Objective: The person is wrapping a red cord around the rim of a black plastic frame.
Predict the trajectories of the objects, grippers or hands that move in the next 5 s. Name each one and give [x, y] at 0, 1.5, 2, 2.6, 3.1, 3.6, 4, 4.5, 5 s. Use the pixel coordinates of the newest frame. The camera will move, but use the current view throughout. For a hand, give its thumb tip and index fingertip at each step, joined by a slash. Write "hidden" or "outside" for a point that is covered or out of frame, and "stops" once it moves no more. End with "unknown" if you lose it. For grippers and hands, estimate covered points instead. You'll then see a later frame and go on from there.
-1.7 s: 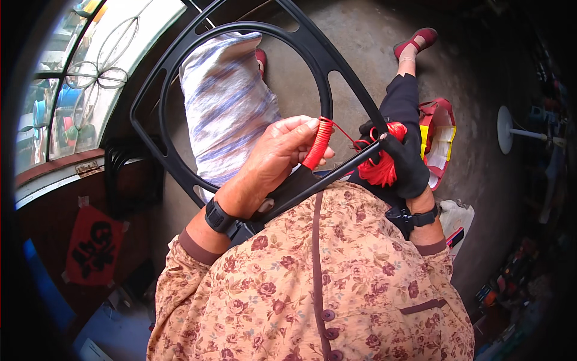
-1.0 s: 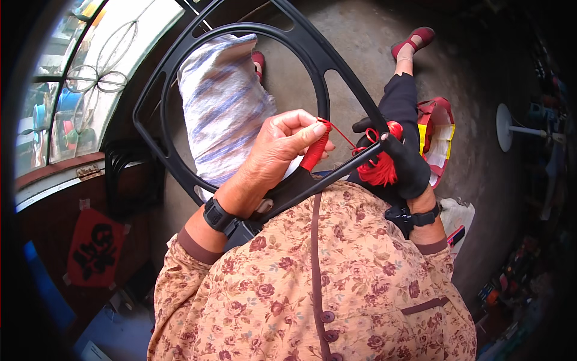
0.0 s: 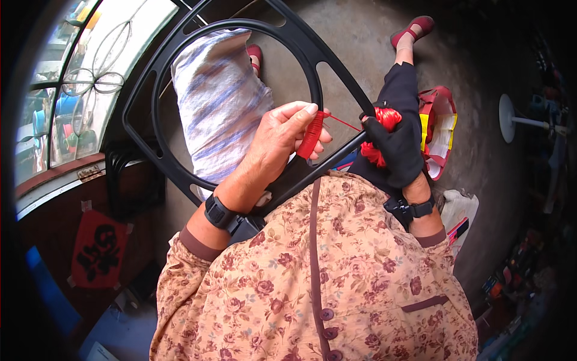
black plastic frame with round opening: [237, 108] [236, 105] [234, 113] [228, 106] [226, 96] [226, 99] [218, 101] [224, 107] [235, 105]
bundle of red cord: [380, 135] hidden [334, 152] [324, 120] [294, 96] [329, 126] [328, 125] [408, 118] [454, 132]
left hand: [312, 105]/[324, 115] [311, 109]/[321, 119] [315, 118]/[323, 127] [313, 123]/[320, 136] [303, 110]/[314, 120] [284, 123]/[301, 131] [286, 108]/[299, 115] [308, 117]/[315, 123] [312, 122]/[321, 133]
right hand: [364, 124]/[368, 123] [443, 95]/[451, 67] unknown

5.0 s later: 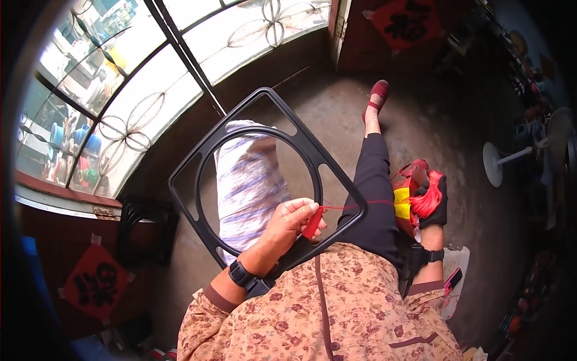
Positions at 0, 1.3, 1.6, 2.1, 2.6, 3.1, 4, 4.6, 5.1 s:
bundle of red cord: [429, 196] [395, 227] [408, 232] [404, 231] [408, 226] [294, 180] [335, 219] [420, 212] [379, 182]
left hand: [314, 204]/[321, 212] [320, 207]/[324, 219] [320, 207]/[324, 218] [320, 212]/[326, 215] [320, 202]/[325, 208] [323, 211]/[331, 219] [319, 211]/[321, 219] [313, 201]/[316, 209] [315, 205]/[315, 209]
right hand: [435, 176]/[426, 176] [401, 207]/[391, 199] [405, 216]/[402, 210] [395, 218]/[395, 212] [403, 211]/[402, 207] [324, 163]/[318, 156] [347, 216]/[331, 204] [429, 200]/[420, 194] [383, 181]/[388, 170]

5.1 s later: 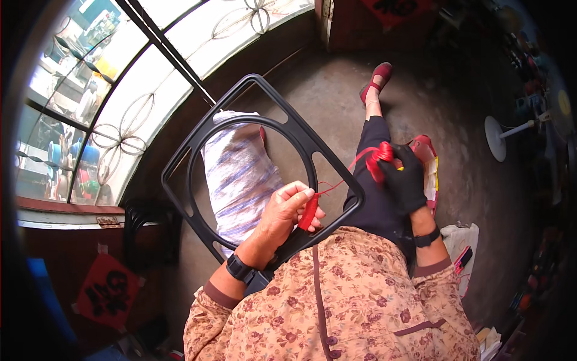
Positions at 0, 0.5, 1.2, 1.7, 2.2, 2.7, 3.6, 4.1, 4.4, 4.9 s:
bundle of red cord: [379, 161] [327, 196] [405, 213] [367, 148] [317, 193] [333, 209] [373, 167] [349, 210] [345, 213] [382, 210]
left hand: [310, 190]/[312, 194] [315, 196]/[321, 202] [313, 190]/[316, 189] [314, 191]/[315, 195] [314, 198]/[317, 188] [317, 196]/[318, 201] [314, 192]/[313, 196] [316, 197]/[317, 201] [316, 194]/[318, 199] [312, 188]/[314, 189]
right hand: [382, 160]/[387, 147] [327, 150]/[299, 151] [398, 202]/[391, 197] [363, 149]/[370, 136] [334, 132]/[299, 143] [351, 207]/[341, 192] [367, 157]/[372, 149] [330, 136]/[293, 149] [344, 204]/[341, 191] [383, 194]/[372, 187]

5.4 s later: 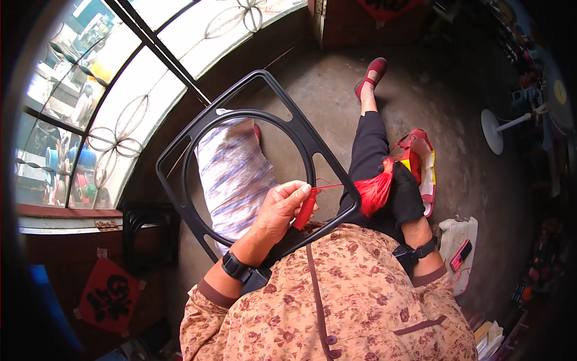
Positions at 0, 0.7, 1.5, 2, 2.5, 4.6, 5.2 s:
bundle of red cord: [376, 188] [347, 143] [328, 200] [380, 181] [426, 189] [394, 176] [302, 188]
right hand: [396, 163]/[386, 162] [347, 136]/[350, 125] [336, 207]/[324, 187] [382, 168]/[372, 164] [430, 169]/[426, 165] [394, 164]/[395, 154] [327, 123]/[288, 137]

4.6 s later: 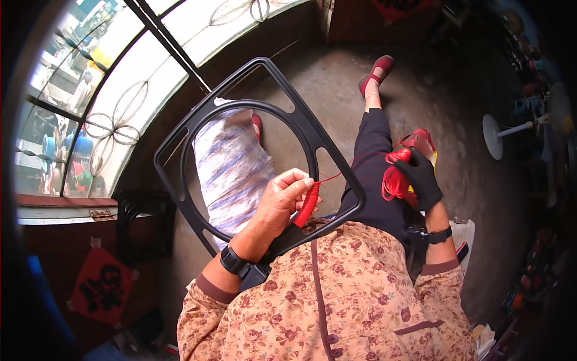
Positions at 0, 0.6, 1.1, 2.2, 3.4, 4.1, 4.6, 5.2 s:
black plastic frame with round opening: [250, 168] [250, 169] [250, 169] [250, 166] [250, 171] [249, 173] [245, 180] [246, 178]
bundle of red cord: [397, 175] [304, 183] [336, 203] [325, 190] [401, 186] [364, 198] [359, 198] [359, 198]
left hand: [307, 178]/[308, 181] [307, 191]/[314, 182] [309, 183]/[311, 188] [312, 191]/[319, 195] [311, 181]/[312, 182] [314, 193]/[323, 205] [311, 200]/[318, 210] [307, 192]/[316, 197]
right hand: [397, 163]/[398, 153] [333, 118]/[291, 129] [337, 197]/[334, 191] [301, 161]/[290, 143] [420, 151]/[410, 148] [348, 197]/[358, 194] [346, 203]/[354, 198] [347, 206]/[352, 197]

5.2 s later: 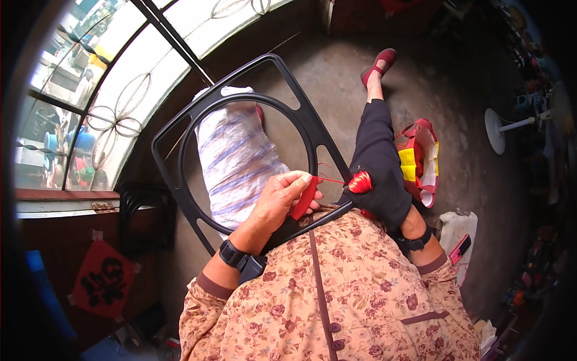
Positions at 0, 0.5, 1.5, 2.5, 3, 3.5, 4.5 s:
bundle of red cord: [361, 184] [360, 182] [362, 182] [358, 180] [404, 162] [371, 146] [323, 189]
left hand: [309, 177]/[318, 183] outside/[379, 358] [300, 187]/[314, 192] [303, 171]/[309, 174] [304, 169]/[307, 174] [313, 175]/[318, 181] [309, 178]/[313, 178]
right hand: [349, 192]/[354, 183] [349, 191]/[355, 179] [352, 186]/[361, 182] [350, 188]/[356, 178] [420, 140]/[408, 134] [373, 136]/[374, 124] [333, 183]/[322, 168]

